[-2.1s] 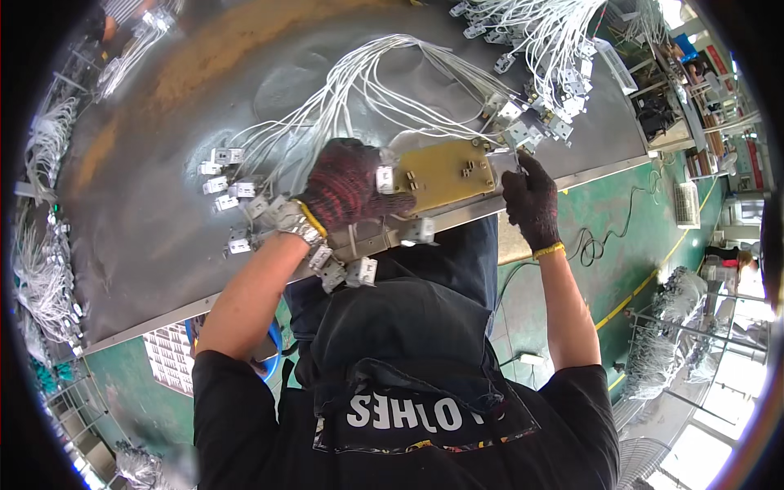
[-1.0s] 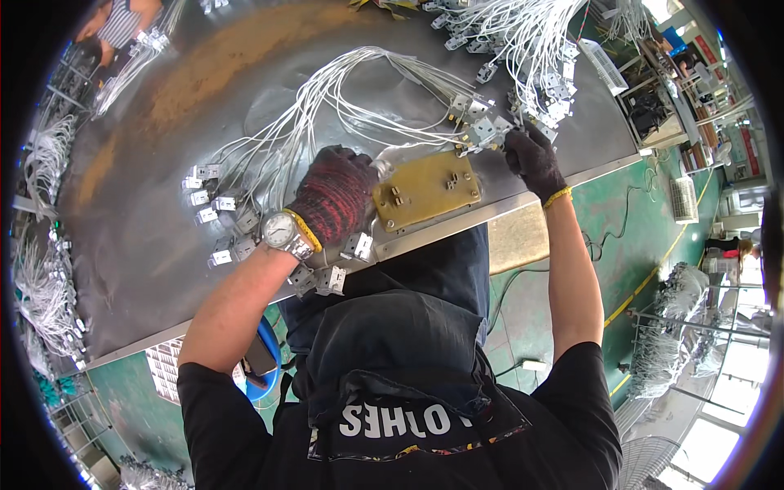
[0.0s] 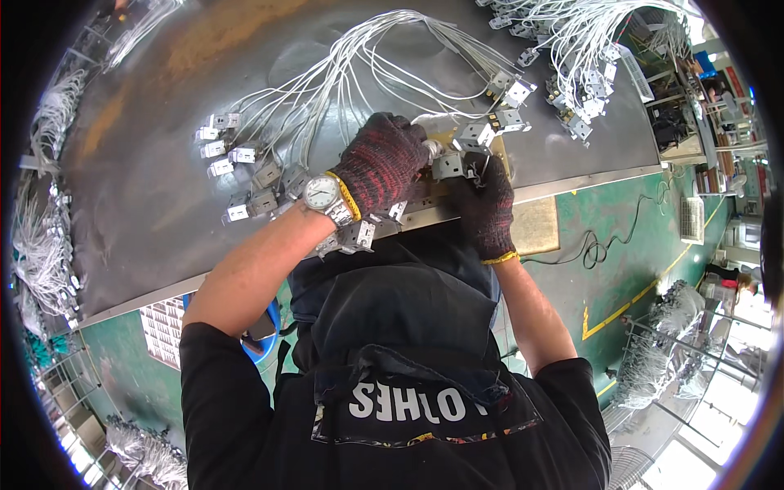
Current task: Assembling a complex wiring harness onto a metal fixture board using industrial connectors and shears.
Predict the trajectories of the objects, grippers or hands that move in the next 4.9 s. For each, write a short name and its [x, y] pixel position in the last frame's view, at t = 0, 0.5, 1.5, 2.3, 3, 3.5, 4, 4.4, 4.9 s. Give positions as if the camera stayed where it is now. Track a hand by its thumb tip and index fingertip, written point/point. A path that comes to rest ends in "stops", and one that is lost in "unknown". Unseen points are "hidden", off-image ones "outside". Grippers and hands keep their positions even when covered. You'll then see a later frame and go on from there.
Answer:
small thin metal hand tool: [481, 175] [481, 192] [475, 169] [482, 166] [475, 175] [474, 179] [473, 178] [488, 170] [504, 179]
left hand: [419, 174]/[422, 150] [416, 185]/[423, 156] [420, 175]/[419, 147] [442, 180]/[439, 147] [449, 176]/[448, 148] [451, 177]/[447, 152] [451, 168]/[441, 150] [448, 175]/[443, 150] [400, 229]/[369, 186]
right hand: [452, 179]/[461, 158] [454, 194]/[454, 176] [444, 175]/[443, 156] [474, 183]/[464, 159] [487, 190]/[478, 159] [485, 186]/[478, 170] [480, 182]/[475, 168] [485, 187]/[483, 167] [487, 199]/[485, 171]

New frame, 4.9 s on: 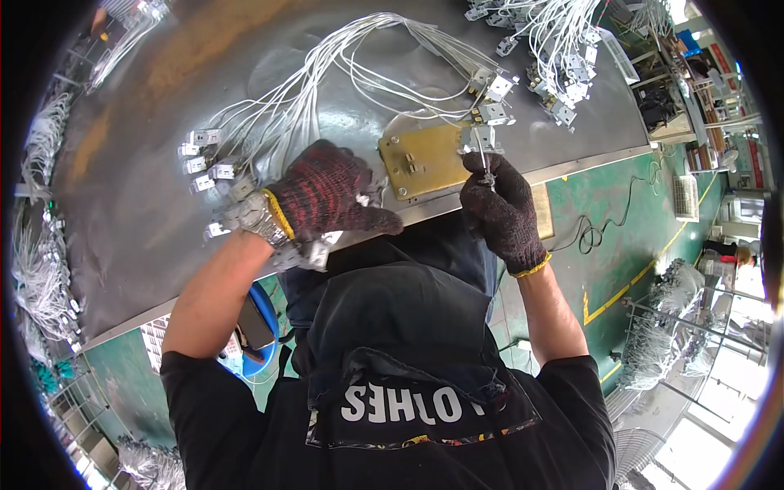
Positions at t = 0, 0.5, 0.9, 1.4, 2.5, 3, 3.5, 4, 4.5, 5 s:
small thin metal hand tool: [486, 171] [463, 178] [445, 182] [485, 158] [458, 160] [473, 152] [470, 151] [462, 148] [458, 152] [462, 161]
left hand: [386, 230]/[353, 189] [356, 209]/[341, 182] [431, 216]/[431, 168] [425, 196]/[424, 167] [412, 174]/[409, 146] [415, 162]/[413, 149] [403, 180]/[408, 151] [407, 182]/[397, 155] [414, 183]/[402, 162] [423, 176]/[414, 164]
right hand: [470, 193]/[467, 165] [451, 199]/[469, 146] [437, 202]/[460, 142] [464, 170]/[489, 132] [433, 172]/[442, 171] [446, 163]/[446, 160] [440, 168]/[443, 160] [431, 167]/[435, 161] [430, 171]/[434, 167] [451, 178]/[449, 158]

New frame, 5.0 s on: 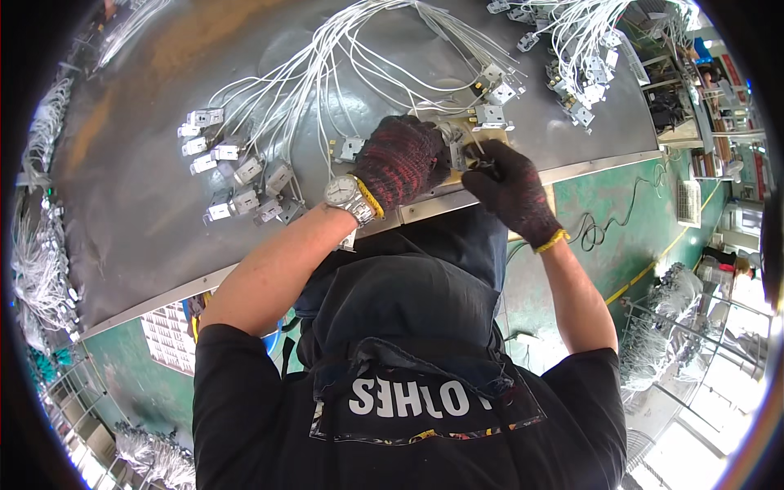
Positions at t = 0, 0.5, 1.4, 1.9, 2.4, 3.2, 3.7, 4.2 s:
white wire bundle with metal connectors: [323, 47] [321, 46] [316, 40] [318, 41] [321, 48] [296, 51] stops
small thin metal hand tool: [481, 157] [476, 174] [473, 172] [489, 161] [511, 132] [481, 153] [485, 141] [471, 148]
left hand: [440, 169]/[431, 156] [441, 171]/[431, 157] [445, 161]/[438, 149] [448, 171]/[437, 147] [398, 201]/[370, 177] [407, 158]/[416, 121] [417, 170]/[417, 131] [419, 172]/[422, 136]
right hand: [470, 173]/[468, 153] [491, 186]/[480, 159] [483, 176]/[474, 157] [493, 176]/[489, 149] [497, 138]/[490, 129] [458, 165]/[456, 157] [457, 151]/[459, 143] [447, 164]/[453, 154]

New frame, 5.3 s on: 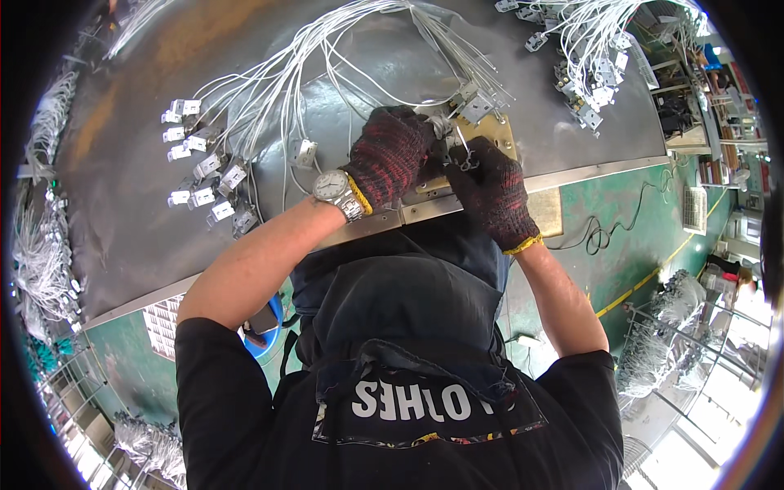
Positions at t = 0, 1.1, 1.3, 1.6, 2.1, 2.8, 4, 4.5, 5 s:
small thin metal hand tool: [467, 154] [483, 178] [479, 174] [481, 169] [506, 151] [487, 101] [459, 155] [495, 161] [480, 177]
left hand: [428, 155]/[430, 133] [457, 164]/[447, 144] [459, 161]/[449, 140] [456, 161]/[447, 138] [457, 183]/[444, 139] [386, 208]/[378, 177] [430, 184]/[416, 151] [446, 170]/[440, 145] [451, 165]/[446, 143]
right hand: [450, 168]/[459, 157] [495, 188]/[485, 167] [491, 178]/[482, 162] [490, 173]/[484, 158] [499, 170]/[499, 145] [474, 116]/[472, 100] [450, 163]/[457, 151] [493, 180]/[489, 147] [491, 185]/[484, 165]

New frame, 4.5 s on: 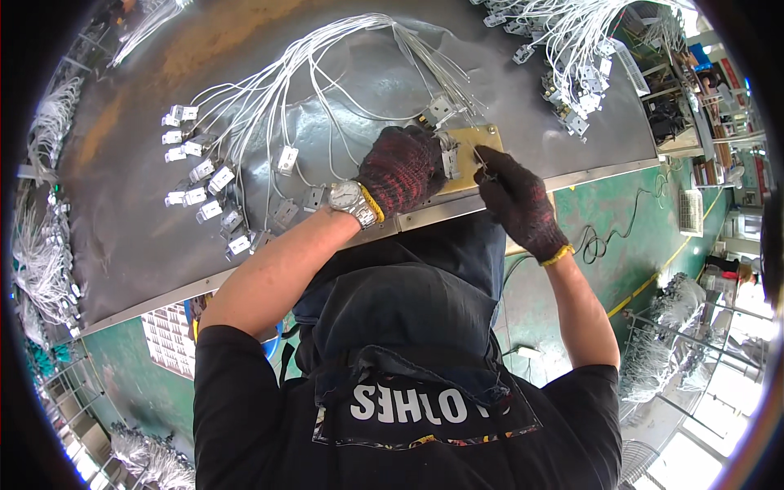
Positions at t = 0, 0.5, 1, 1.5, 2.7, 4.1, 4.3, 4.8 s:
small thin metal hand tool: [484, 168] [470, 183] [470, 177] [480, 154] [463, 149] [456, 165] [468, 169] [470, 178]
left hand: [438, 179]/[432, 156] [443, 174]/[437, 153] [445, 175]/[436, 154] [440, 213]/[430, 176] [421, 177]/[418, 151] [428, 175]/[425, 140] [439, 175]/[435, 150] [445, 173]/[446, 148]
right hand: [482, 186]/[478, 155] [480, 190]/[473, 172] [477, 183]/[472, 167] [467, 171]/[467, 156] [447, 161]/[450, 145] [438, 179]/[438, 163] [461, 184]/[454, 160] [483, 188]/[473, 165]

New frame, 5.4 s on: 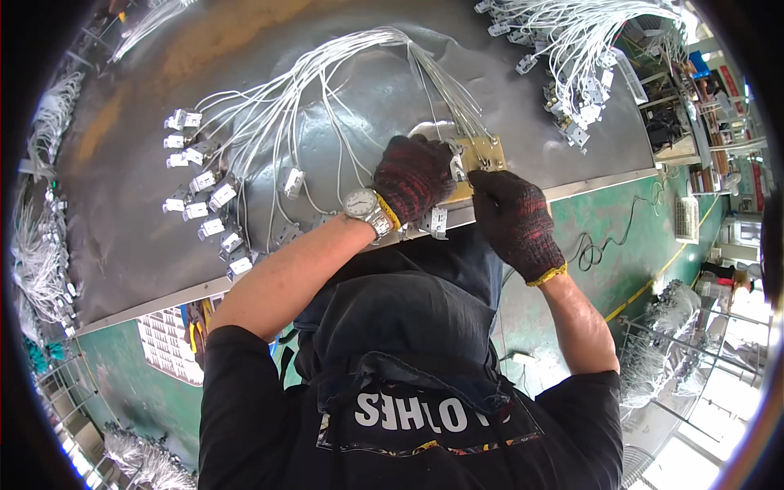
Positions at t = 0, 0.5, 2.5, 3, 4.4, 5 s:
white wire bundle with metal connectors: [299, 73] [296, 75] hidden hidden [53, 313] [53, 313]
small thin metal hand tool: [473, 189] [495, 186] [379, 194] [367, 222] [373, 237] [374, 239]
left hand: [446, 176]/[439, 163] [447, 197]/[429, 168] [151, 306]/[148, 303] [227, 347]/[221, 350] [230, 364]/[227, 365] [239, 360]/[224, 359]
right hand: [482, 191]/[475, 178] [490, 207]/[491, 184] [373, 219]/[360, 193] [363, 243]/[350, 224] [373, 259]/[361, 241] [373, 263]/[360, 242]

